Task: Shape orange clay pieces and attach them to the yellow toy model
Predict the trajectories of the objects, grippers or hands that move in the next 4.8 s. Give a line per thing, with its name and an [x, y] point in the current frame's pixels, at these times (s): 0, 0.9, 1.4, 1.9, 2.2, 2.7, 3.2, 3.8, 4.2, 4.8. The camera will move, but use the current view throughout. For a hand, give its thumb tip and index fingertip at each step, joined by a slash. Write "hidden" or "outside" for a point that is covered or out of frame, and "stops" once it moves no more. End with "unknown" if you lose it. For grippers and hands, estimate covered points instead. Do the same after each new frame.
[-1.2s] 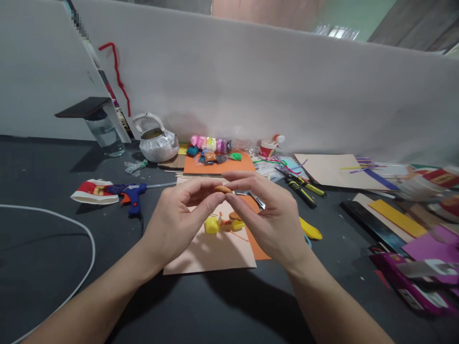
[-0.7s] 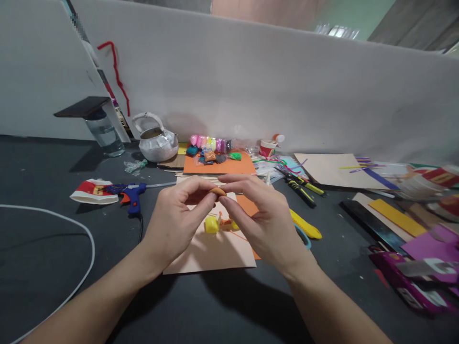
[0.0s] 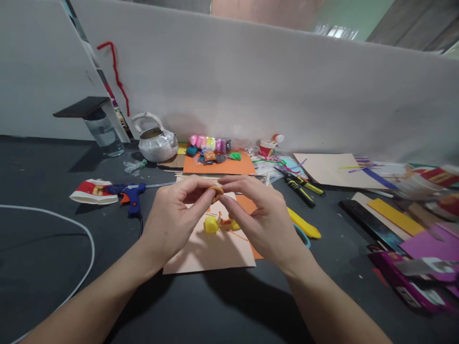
right hand: [221, 195]/[216, 195] [222, 195]/[217, 198] [218, 199]/[214, 194] [216, 200]/[215, 196] [215, 199]/[214, 195] [220, 195]/[217, 198] [218, 194]/[214, 192] [215, 201]/[204, 184] stops

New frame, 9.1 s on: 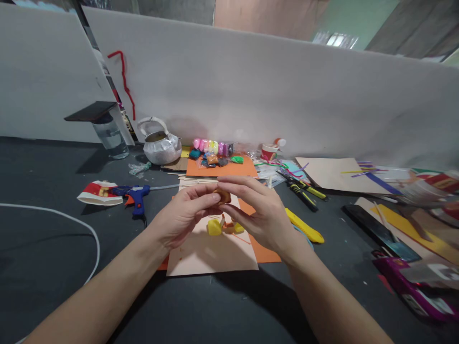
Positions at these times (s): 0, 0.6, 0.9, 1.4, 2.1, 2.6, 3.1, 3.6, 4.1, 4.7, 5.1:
orange clay disc: [222, 196] [220, 197] [221, 199] [223, 206] [217, 201] [218, 195] [215, 192] stops
left hand: [229, 195]/[231, 193] [231, 194]/[226, 193] [231, 198]/[228, 193] [229, 208]/[228, 202] [226, 202]/[229, 194] [228, 193]/[226, 192] [223, 187]/[221, 188] [222, 187]/[220, 187] [225, 189]/[224, 191] stops
right hand: [222, 203]/[212, 188] [220, 203]/[215, 188] [219, 205]/[213, 188] [217, 216]/[209, 193] [225, 201]/[221, 201] [229, 196]/[222, 194] [225, 203]/[210, 181] [221, 207]/[217, 170] [214, 215]/[211, 172] [217, 215]/[210, 175] [215, 220]/[210, 172]

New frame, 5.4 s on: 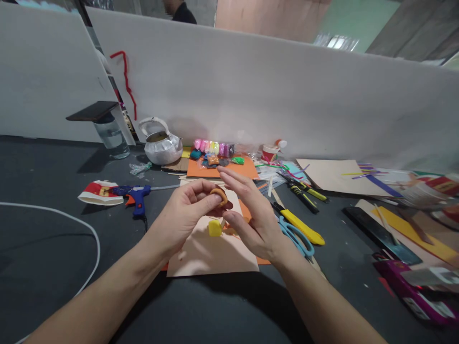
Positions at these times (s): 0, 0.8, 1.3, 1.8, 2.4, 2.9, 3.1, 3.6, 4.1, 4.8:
left hand: [228, 194]/[226, 196] [220, 202]/[227, 199] [223, 202]/[226, 200] [222, 203]/[228, 202] [229, 195]/[228, 195] [226, 194]/[228, 195] [229, 193]/[229, 191] [225, 200]/[227, 195] [228, 194]/[228, 194] [223, 189]/[224, 193]
right hand: [222, 211]/[217, 174] [224, 203]/[213, 197] [226, 207]/[213, 201] [227, 206]/[213, 200] [217, 207]/[215, 189] [221, 204]/[216, 190] [223, 203]/[217, 189] [225, 199]/[220, 192] [230, 192]/[226, 195] [227, 198]/[228, 182]

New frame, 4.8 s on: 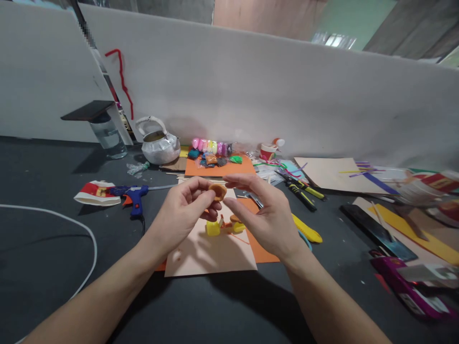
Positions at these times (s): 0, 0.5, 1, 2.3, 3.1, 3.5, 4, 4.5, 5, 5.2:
orange clay disc: [218, 191] [223, 189] [226, 193] [223, 192] [222, 204] [222, 197] [220, 208] [218, 206] [219, 202] [218, 202]
left hand: [220, 188]/[221, 192] [227, 196]/[233, 185] [230, 200]/[237, 187] [229, 192]/[231, 184] [228, 194]/[230, 211] [236, 200]/[237, 200] [225, 210]/[232, 193] [228, 209]/[232, 198] [227, 205]/[231, 200] [225, 201]/[231, 200]
right hand: [224, 197]/[225, 181] [228, 196]/[224, 185] [229, 201]/[227, 186] [230, 193]/[227, 189] [225, 201]/[225, 205] [229, 192]/[230, 199] [226, 202]/[222, 200] [226, 200]/[223, 207] [232, 197]/[225, 198] [229, 201]/[220, 199]

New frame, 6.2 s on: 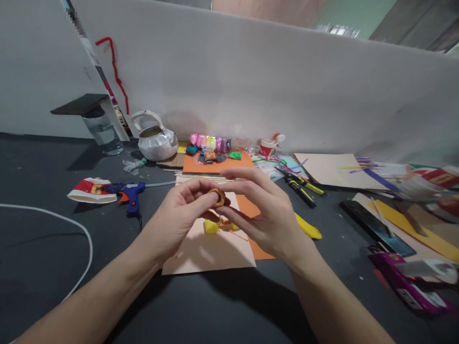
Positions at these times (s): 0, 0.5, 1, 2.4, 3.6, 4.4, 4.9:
orange clay disc: [217, 197] [217, 197] [216, 196] [215, 196] [209, 201] [219, 197] [214, 197]
left hand: [226, 191]/[229, 194] [224, 189]/[227, 191] [225, 191]/[224, 192] [224, 189]/[222, 191] [220, 198]/[234, 193] [221, 191]/[230, 193] [218, 198]/[225, 193]
right hand: [219, 203]/[215, 189] [219, 207]/[216, 187] [223, 202]/[215, 184] [230, 200]/[219, 188] [218, 208]/[212, 196] [220, 205]/[217, 188] [221, 201]/[218, 194]

